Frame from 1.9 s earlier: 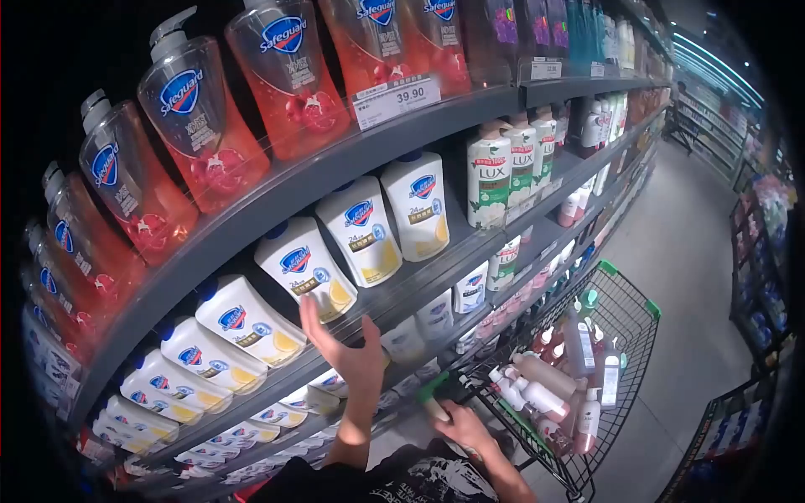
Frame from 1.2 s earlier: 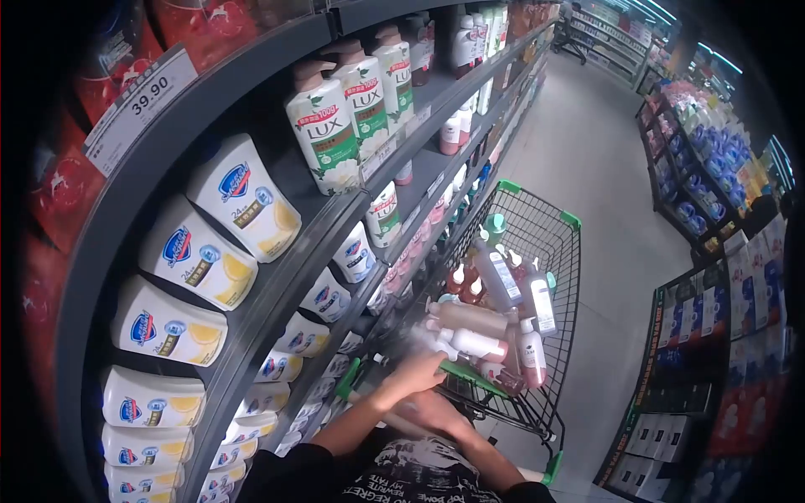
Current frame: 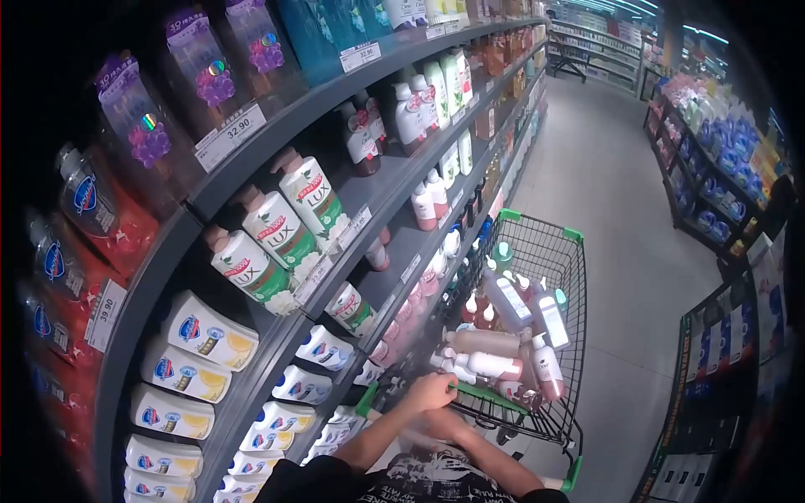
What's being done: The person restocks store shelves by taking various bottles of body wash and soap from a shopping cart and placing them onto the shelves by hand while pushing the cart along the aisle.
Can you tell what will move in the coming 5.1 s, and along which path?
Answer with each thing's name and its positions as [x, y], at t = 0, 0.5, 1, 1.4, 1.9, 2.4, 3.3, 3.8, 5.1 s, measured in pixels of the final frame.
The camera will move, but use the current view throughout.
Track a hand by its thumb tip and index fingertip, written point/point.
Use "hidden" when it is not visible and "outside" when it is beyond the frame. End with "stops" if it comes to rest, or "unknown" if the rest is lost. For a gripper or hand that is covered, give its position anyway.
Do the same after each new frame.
wire shopping cart with green trim: [506, 337] [519, 318] [526, 301] [528, 275] [521, 256] [510, 252] [525, 245] stops
white and pink Dove bottle: [493, 366] [493, 366] [493, 366] [493, 366] [493, 366] [493, 366] [500, 228] [473, 232] [411, 223]
left hand: [454, 391]/[453, 383] [476, 365]/[474, 359] [488, 355]/[483, 360] [493, 328]/[489, 333] [489, 303]/[484, 307] [490, 282]/[486, 288] [504, 236]/[499, 232] [484, 229]/[472, 217] [487, 247]/[485, 235]
right hand: [418, 429]/[415, 413] [445, 406]/[441, 395] [463, 382]/[456, 367] [487, 342]/[484, 328] [493, 285]/[488, 274] [529, 287]/[530, 270] [509, 248]/[503, 238] [498, 254]/[502, 237] [504, 264]/[502, 256]

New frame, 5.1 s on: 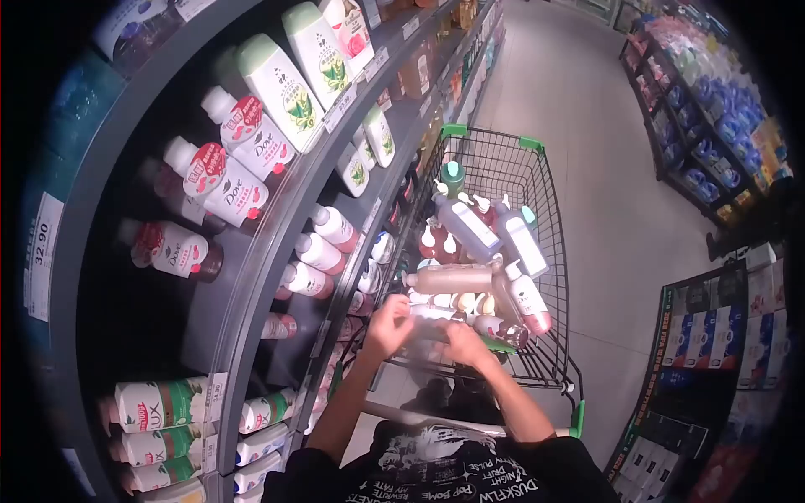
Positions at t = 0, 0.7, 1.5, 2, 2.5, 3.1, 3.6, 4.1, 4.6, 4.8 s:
Dove bottle with red sticker: [431, 313] [429, 315] [422, 312] [364, 333] [175, 256] [195, 233] stops
Dove bottle with red sticker: [501, 329] [501, 329] [501, 329] [501, 329] [501, 329] [501, 329] [498, 323] [482, 314] [367, 311] [262, 335]
left hand: [409, 319]/[406, 302] [425, 343]/[424, 332] [429, 346]/[430, 317] [373, 352]/[361, 326] [196, 264]/[161, 256] [215, 238]/[192, 234] [398, 347]/[399, 339] [393, 346]/[389, 334] [365, 371]/[337, 339] [262, 386]/[201, 362]
right hand: [434, 347]/[434, 326] [448, 326]/[445, 304] [444, 342]/[429, 322] [388, 367]/[375, 334] [402, 362]/[393, 346] [409, 360]/[406, 341] [489, 333]/[496, 316] [495, 342]/[485, 326] [381, 373]/[369, 319] [407, 376]/[394, 345]

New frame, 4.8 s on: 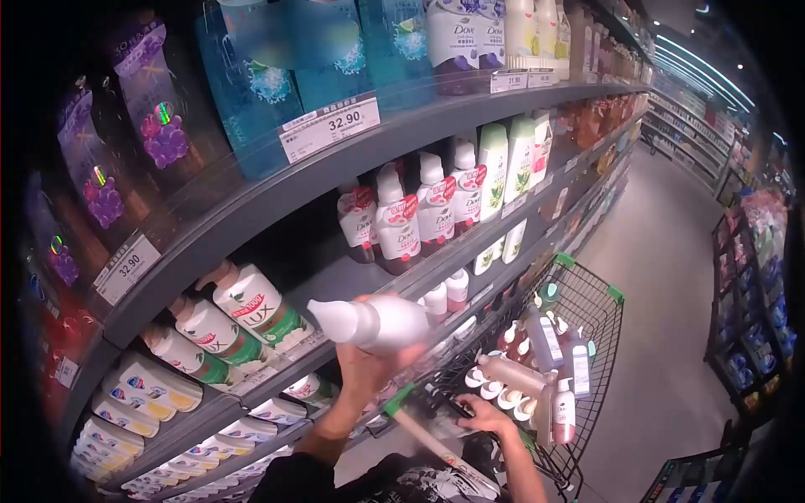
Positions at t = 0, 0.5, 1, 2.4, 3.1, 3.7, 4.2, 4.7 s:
wire shopping cart with green trim: [535, 371] [535, 371] [535, 371] [535, 371] [535, 371] [542, 370] [546, 363] [566, 345]
Dove bottle with red sticker: [380, 324] [355, 240] [363, 239] stops
white and pink Dove bottle: [563, 414] [563, 414] [563, 414] [418, 368] [392, 332] stops
left hand: [420, 343]/[389, 300] [383, 254]/[347, 237] [374, 258]/[333, 243] [446, 382]/[431, 352] [408, 341]/[388, 325] [399, 371]/[389, 355] [489, 397]/[487, 393] [503, 381]/[504, 376]
right hand: [457, 420]/[459, 393] [458, 427]/[457, 398] [458, 422]/[461, 396] [462, 402]/[476, 376] [464, 427]/[471, 408] [467, 427]/[470, 410] [469, 429]/[471, 408] [491, 405]/[496, 401]

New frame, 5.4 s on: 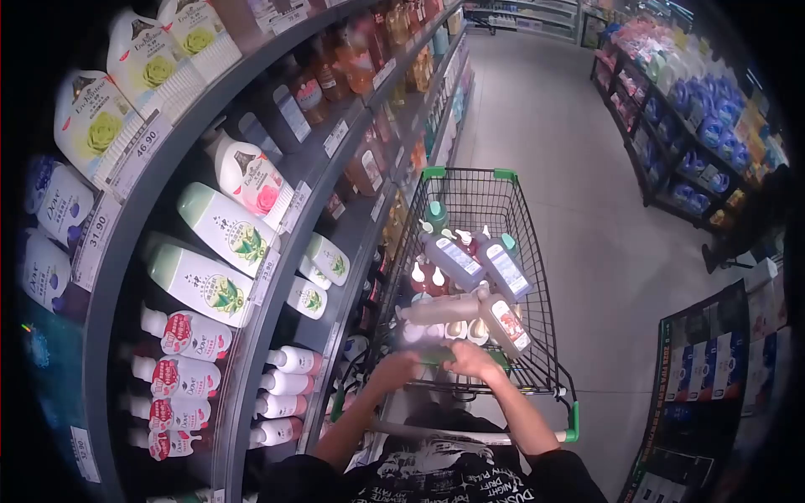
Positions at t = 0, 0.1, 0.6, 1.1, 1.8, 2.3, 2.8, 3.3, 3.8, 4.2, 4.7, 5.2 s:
wire shopping cart with green trim: [465, 292] [465, 286] [466, 240] [454, 214] [460, 162] [486, 175] [493, 174] [493, 174] [489, 169] [489, 175] [490, 173] [492, 156]
tall brownish-pink pump bottle: [441, 309] [441, 309] [441, 267] [441, 243] [409, 184] [381, 176] [360, 181] [355, 192] stops
tall brownish-pink pump bottle: [504, 323] [504, 323] [504, 323] [504, 323] [504, 323] [504, 323] [504, 323] [504, 323] [517, 234] [520, 243] [512, 224] [440, 203]
left hand: [417, 370]/[415, 362] [421, 359]/[418, 354] [432, 316]/[429, 310] [436, 279]/[432, 276] [425, 190]/[397, 185] [392, 187]/[366, 166] [364, 179]/[341, 176] [354, 187]/[331, 191] [426, 196]/[418, 188] [428, 207]/[422, 200] [428, 206]/[421, 200] [477, 154]/[443, 147]
right hand: [443, 365]/[444, 347] [459, 350]/[458, 329] [458, 280]/[450, 260] [462, 259]/[459, 237] [433, 213]/[434, 181] [441, 247]/[437, 227] [448, 229]/[445, 218] [447, 230]/[443, 217] [508, 194]/[517, 187] [515, 228]/[534, 213] [517, 208]/[529, 194] [462, 172]/[475, 144]

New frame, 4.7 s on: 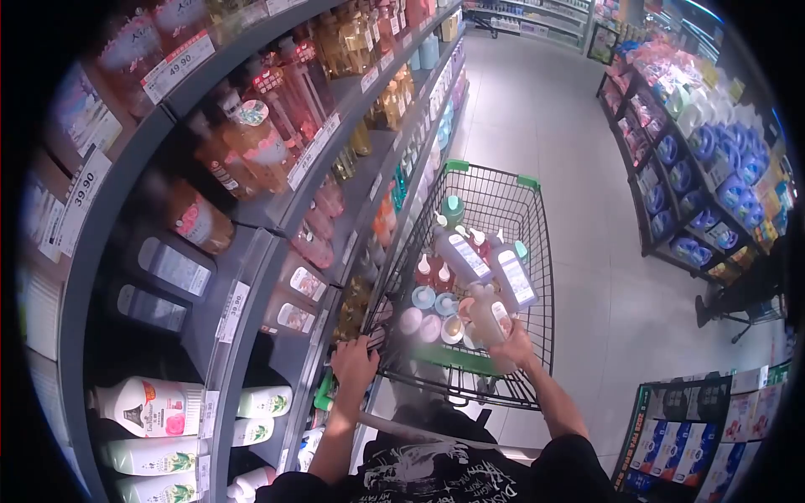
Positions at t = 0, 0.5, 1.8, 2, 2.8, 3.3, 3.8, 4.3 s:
tall brownish-pink pump bottle: [491, 318] [391, 334] [273, 349] stops
tall purple pump bottle: [511, 277] [511, 277] [511, 277] [511, 277] [505, 265] [510, 274] [482, 280] [308, 332]
left hand: [374, 354]/[366, 343] [429, 353]/[383, 324] [277, 345]/[253, 344] [275, 344]/[260, 340] [382, 361]/[376, 351] [381, 360]/[378, 353] [391, 355]/[378, 335] [348, 346]/[288, 327]
right hand: [491, 348]/[512, 318] [409, 357]/[431, 322] [393, 393]/[380, 370] [392, 391]/[381, 370] [500, 295]/[522, 263] [504, 301]/[525, 288] [486, 318]/[484, 288] [346, 370]/[358, 310]

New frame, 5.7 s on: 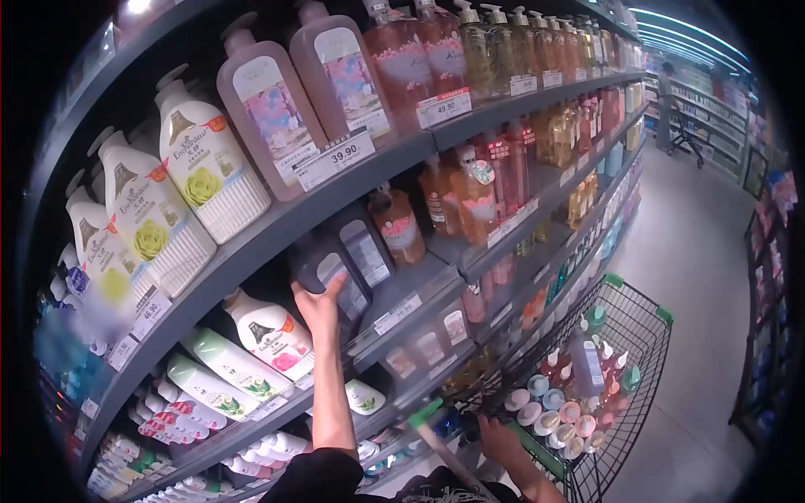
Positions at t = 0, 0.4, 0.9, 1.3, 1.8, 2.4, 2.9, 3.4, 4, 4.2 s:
tall purple pump bottle: [586, 365] [586, 365] [586, 365] [587, 357] [584, 372] [574, 374] [496, 361] [412, 295] [377, 253] [376, 251]
left hand: [340, 274]/[313, 267] [329, 272]/[303, 272] [382, 315]/[352, 295] [490, 422]/[494, 418] [490, 424]/[494, 418] [562, 418]/[557, 387] [516, 393]/[485, 351] [418, 303]/[379, 272] [402, 273]/[362, 246] [398, 265]/[359, 243]
right hand: [479, 443]/[482, 419] [482, 440]/[482, 421] [485, 443]/[488, 414] [578, 390]/[605, 369] [577, 389]/[574, 395] [555, 430]/[585, 395] [512, 449]/[537, 417] [501, 458]/[508, 437] stops

